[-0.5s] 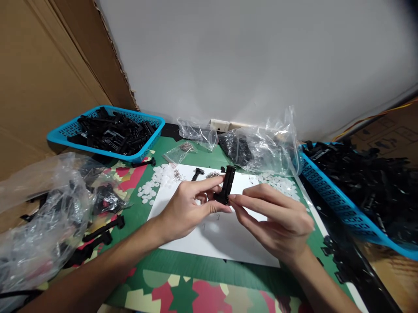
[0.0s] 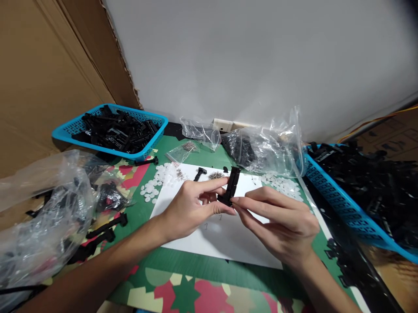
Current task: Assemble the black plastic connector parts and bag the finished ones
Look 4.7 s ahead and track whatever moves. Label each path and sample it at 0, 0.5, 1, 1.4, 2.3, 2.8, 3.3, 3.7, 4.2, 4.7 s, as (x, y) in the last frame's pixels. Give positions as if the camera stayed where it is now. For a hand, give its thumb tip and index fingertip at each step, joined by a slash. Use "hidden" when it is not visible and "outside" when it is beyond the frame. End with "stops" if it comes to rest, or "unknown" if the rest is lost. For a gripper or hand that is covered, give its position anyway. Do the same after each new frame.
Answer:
black plastic connector: (231, 186) (230, 185) (234, 188) (231, 197) (229, 199) (226, 199) (224, 198) stops
thin metal pick tool: hidden hidden hidden hidden hidden (244, 181) (232, 181) (229, 183) (233, 183) (236, 190)
left hand: (240, 212)/(239, 183) (235, 208)/(240, 180) (230, 195)/(234, 201) (227, 197)/(230, 203) (220, 199)/(222, 201) (218, 200)/(221, 203) (218, 200)/(219, 203) (216, 198)/(219, 202) (216, 198)/(218, 203) (214, 196)/(218, 205)
right hand: (242, 206)/(235, 204) (242, 206)/(231, 204) (250, 199)/(243, 183) (239, 197)/(230, 193) (248, 190)/(237, 192) (233, 190)/(227, 193) (225, 188)/(226, 196) (223, 190)/(226, 199) (224, 191)/(226, 199) (226, 193)/(225, 202)

